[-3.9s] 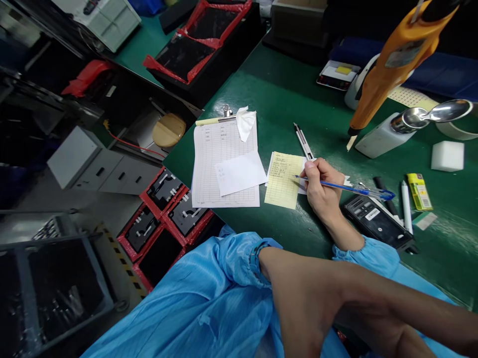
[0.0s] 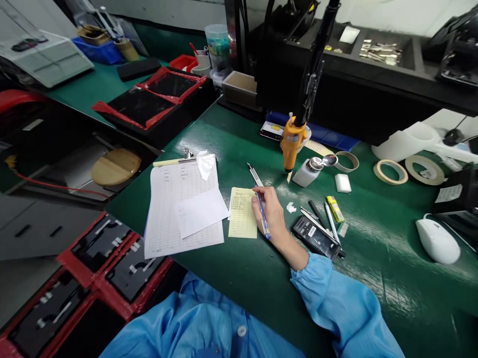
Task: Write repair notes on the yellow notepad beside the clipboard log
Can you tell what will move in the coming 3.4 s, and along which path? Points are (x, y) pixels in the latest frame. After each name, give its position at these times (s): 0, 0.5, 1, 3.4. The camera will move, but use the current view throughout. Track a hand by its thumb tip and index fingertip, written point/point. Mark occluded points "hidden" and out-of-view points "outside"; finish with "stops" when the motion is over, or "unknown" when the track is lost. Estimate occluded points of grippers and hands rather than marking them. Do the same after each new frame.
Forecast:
blue ballpoint pen: (262, 213) (264, 214) (278, 214) (217, 253)
right hand: (255, 198)/(251, 193) (251, 199)/(249, 195) (256, 195)/(257, 198) (213, 250)/(218, 253)

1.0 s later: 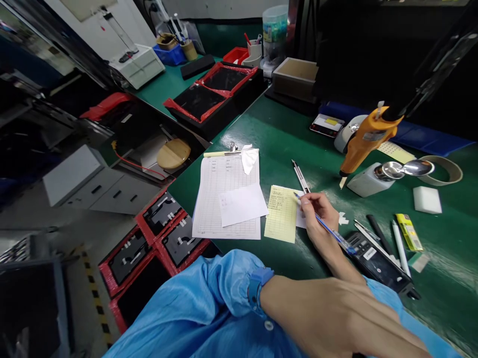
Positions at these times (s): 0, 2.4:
blue ballpoint pen: (325, 225) (261, 255)
left hand: outside (270, 177)/(273, 179)
right hand: (300, 199)/(299, 202) (257, 251)/(261, 254)

